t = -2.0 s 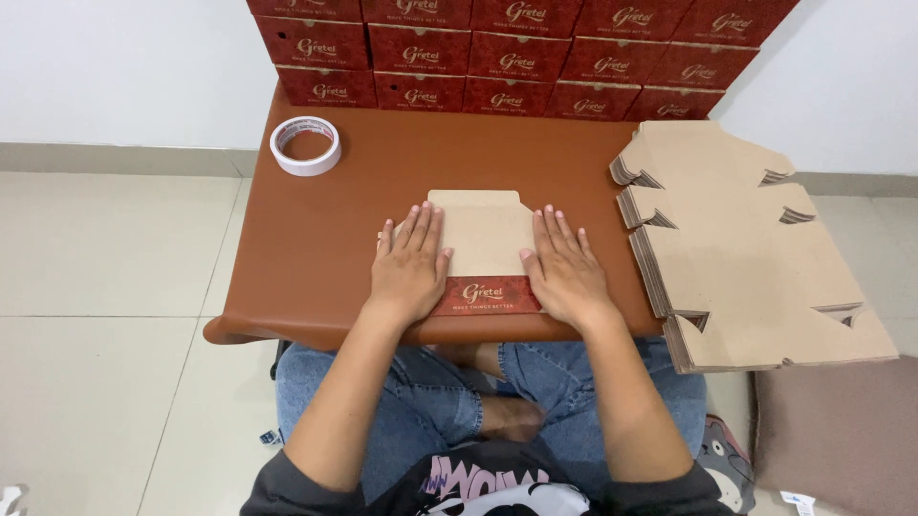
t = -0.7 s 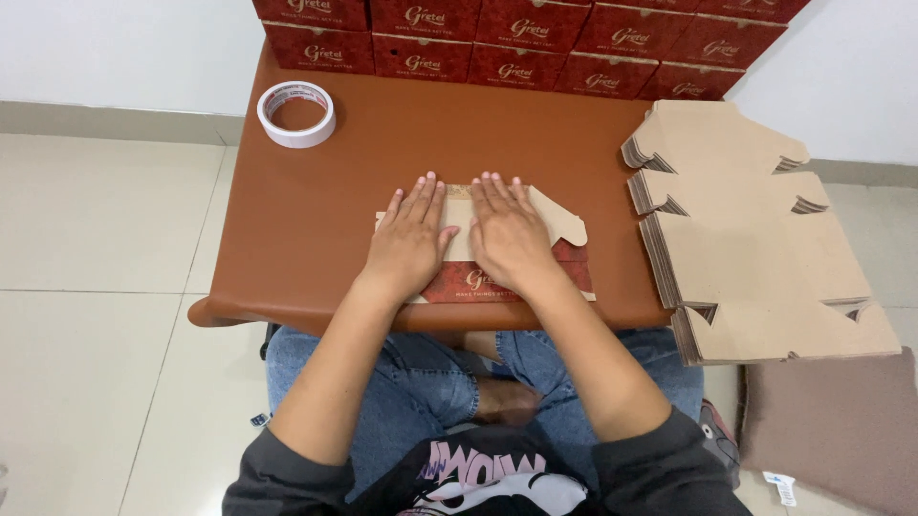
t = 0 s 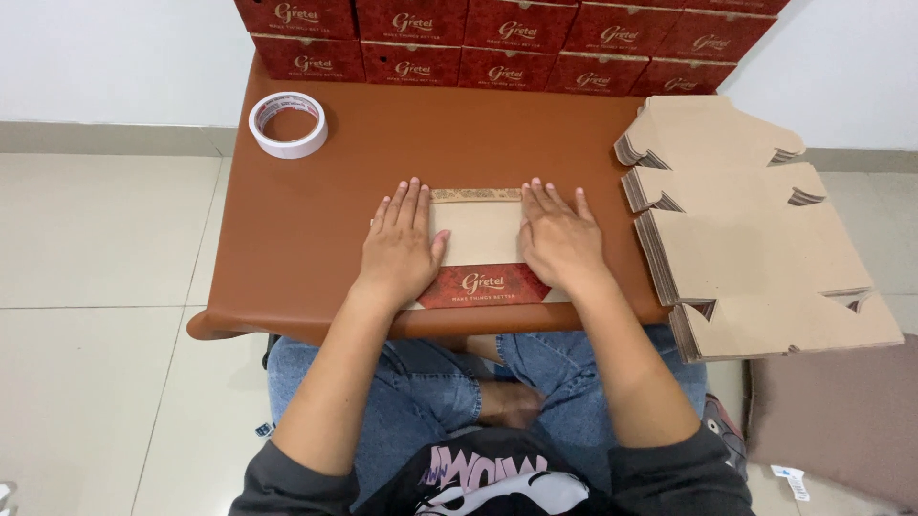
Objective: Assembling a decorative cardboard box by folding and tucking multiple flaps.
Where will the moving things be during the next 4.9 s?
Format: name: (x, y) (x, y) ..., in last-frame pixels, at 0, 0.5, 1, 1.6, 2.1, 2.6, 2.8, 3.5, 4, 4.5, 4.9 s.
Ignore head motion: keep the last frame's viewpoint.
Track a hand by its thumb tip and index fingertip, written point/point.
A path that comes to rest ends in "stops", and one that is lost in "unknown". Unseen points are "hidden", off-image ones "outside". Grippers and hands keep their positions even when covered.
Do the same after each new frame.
left hand: (446, 237)/(422, 190) (445, 240)/(459, 215) (464, 244)/(454, 195) (469, 250)/(462, 203) (422, 242)/(376, 204) (461, 272)/(444, 221) (464, 256)/(439, 203) (457, 297)/(432, 241) (432, 266)/(417, 221) (427, 207)/(419, 168) (426, 207)/(406, 164)
right hand: (529, 227)/(526, 192) (542, 229)/(564, 206) (490, 291)/(509, 239) (490, 261)/(508, 221) (496, 291)/(511, 243) (495, 294)/(512, 244) (496, 293)/(512, 243) (510, 288)/(512, 246) (542, 256)/(524, 223) (526, 201)/(510, 166) (544, 200)/(562, 170)

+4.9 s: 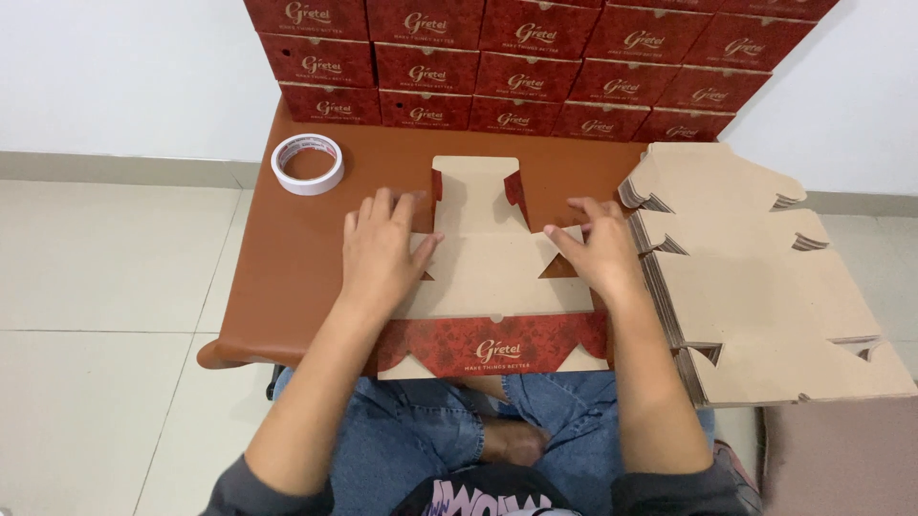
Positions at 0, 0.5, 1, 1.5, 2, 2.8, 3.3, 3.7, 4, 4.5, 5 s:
red and brown cardboard box: (488, 269) (480, 262) (480, 266) (482, 267) (485, 271) (495, 272) (493, 272) (489, 247) (499, 248) (507, 262) (502, 261)
left hand: (435, 242)/(417, 200) (518, 317)/(498, 264) (518, 337)/(502, 262) (519, 335)/(498, 259) (452, 301)/(425, 234) (481, 312)/(465, 253) (481, 347)/(452, 272) (481, 319)/(449, 257) (481, 348)/(454, 287) (498, 387)/(462, 356) (503, 367)/(517, 312)
right hand: (551, 237)/(570, 208) (536, 259)/(543, 226) (506, 274)/(517, 240) (519, 314)/(523, 274) (503, 322)/(520, 274) (507, 325)/(526, 275) (507, 326)/(526, 275) (508, 294)/(517, 249) (512, 337)/(528, 296) (548, 398)/(551, 363) (568, 336)/(612, 287)

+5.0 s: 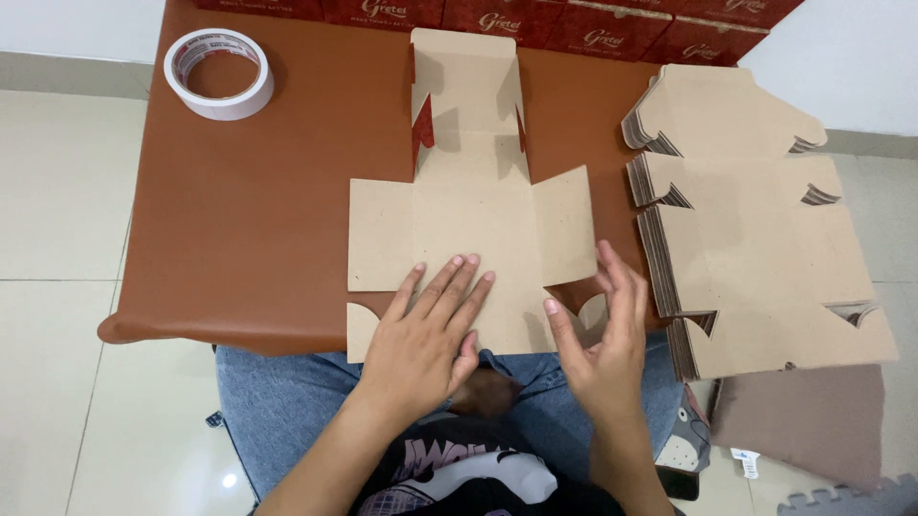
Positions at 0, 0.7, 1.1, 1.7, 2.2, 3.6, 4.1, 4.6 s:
red and brown cardboard box: (472, 215) (468, 216) (469, 219) (480, 213) (478, 213) (453, 210) (463, 211) (462, 202)
left hand: (472, 338)/(490, 274) (475, 334)/(477, 276) (474, 321)/(366, 250) (455, 300)/(448, 242) (473, 302)/(432, 188) (502, 328)/(492, 265) (493, 348)/(454, 255) (510, 332)/(462, 248)
right hand: (547, 304)/(601, 248) (491, 230)/(516, 191) (490, 343)/(517, 278) (491, 342)/(524, 273) (489, 343)/(523, 269) (548, 355)/(593, 301) (477, 367)/(494, 300) (521, 335)/(506, 293)

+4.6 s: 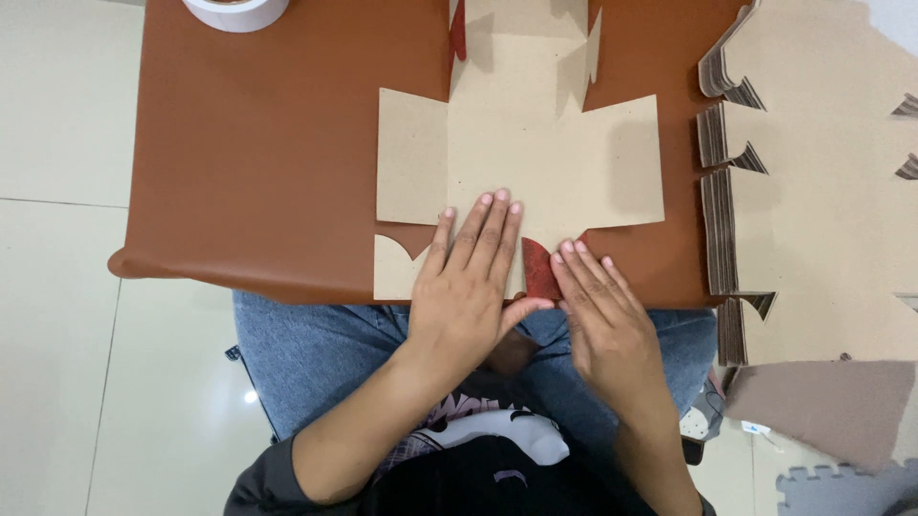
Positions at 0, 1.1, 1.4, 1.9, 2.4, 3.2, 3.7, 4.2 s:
red and brown cardboard box: (516, 151) (524, 148) (525, 148) (524, 148) (525, 177) (529, 205) (520, 184) (518, 180)
left hand: (554, 302)/(511, 204) (513, 327)/(482, 232) (506, 308)/(490, 221) (474, 308)/(469, 240) (405, 307)/(428, 288) (469, 316)/(490, 281) (506, 275)/(507, 265) (512, 278)/(510, 270)
right hand: (563, 305)/(554, 258) (567, 303)/(560, 256) (567, 303)/(559, 256) (592, 294)/(562, 262) (642, 277)/(662, 256) (593, 343)/(589, 342) (583, 307)/(587, 297) (582, 304)/(580, 300)

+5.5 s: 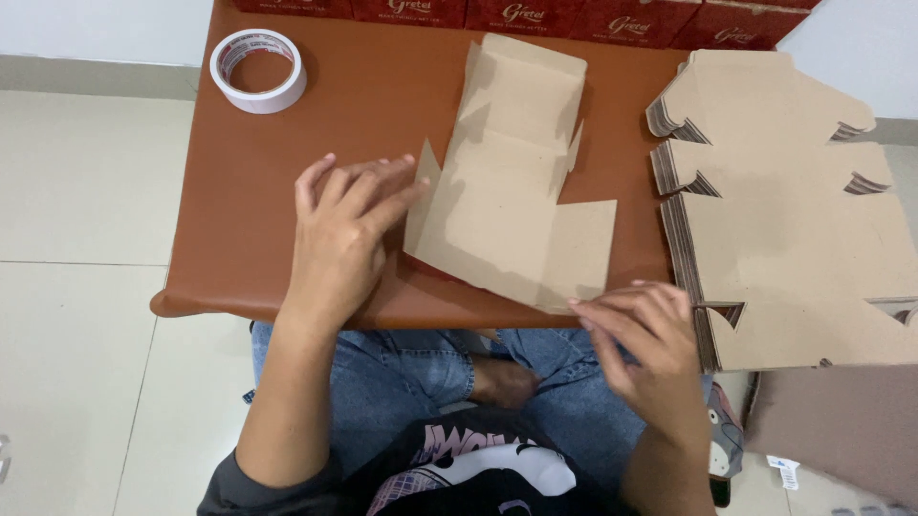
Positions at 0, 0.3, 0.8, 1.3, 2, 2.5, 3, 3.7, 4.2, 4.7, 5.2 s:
red and brown cardboard box: (502, 193) (477, 181) (482, 181) (490, 181) (494, 182) (493, 174) (494, 177) (489, 184) (484, 181) (471, 202) (467, 198)
left hand: (398, 213)/(423, 186) (500, 364)/(504, 299) (453, 322)/(458, 321) (444, 295)/(442, 290) (466, 277)/(472, 262) (467, 275)/(477, 253) (450, 266)/(458, 245) (448, 269)/(460, 251) (461, 279)/(472, 262) (455, 293)/(448, 290) (420, 246)/(463, 226)
right hand: (586, 326)/(578, 307) (487, 359)/(490, 316) (517, 264)/(516, 265) (499, 266)/(500, 267) (493, 256)/(491, 259) (559, 237)/(548, 225) (579, 218)/(590, 201) (537, 243)/(530, 242) (516, 248)/(494, 249) (545, 263)/(519, 257) (520, 304)/(529, 254)

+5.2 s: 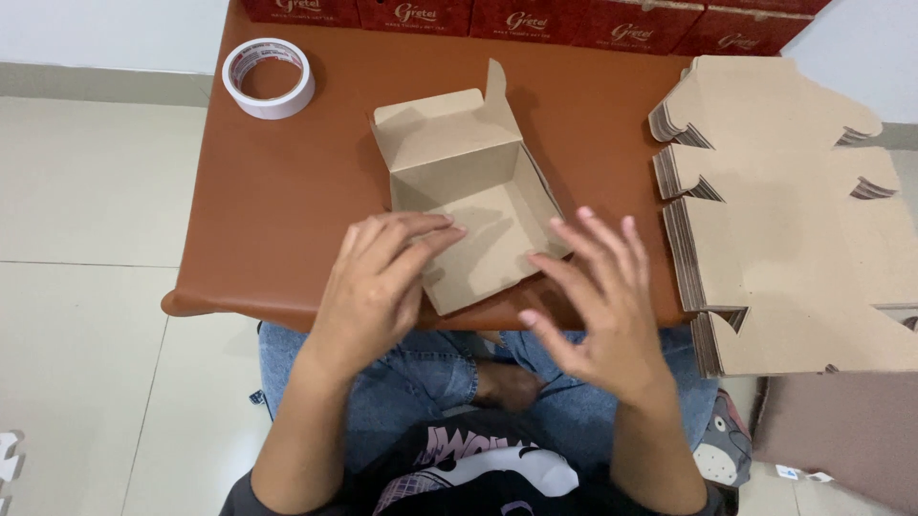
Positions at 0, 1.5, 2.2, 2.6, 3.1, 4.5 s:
red and brown cardboard box: (468, 204) (459, 190) (471, 185) (474, 184) (504, 192) (512, 166)
left hand: (421, 250)/(463, 231) (383, 224)/(387, 220) (454, 247)/(464, 242) (425, 229)/(457, 235) (415, 228)/(437, 176) (408, 110)/(400, 60)
right hand: (520, 308)/(529, 259) (505, 276)/(513, 282) (495, 280)/(502, 285) (540, 281)/(536, 237) (520, 284)/(500, 281) (623, 111)/(612, 79)

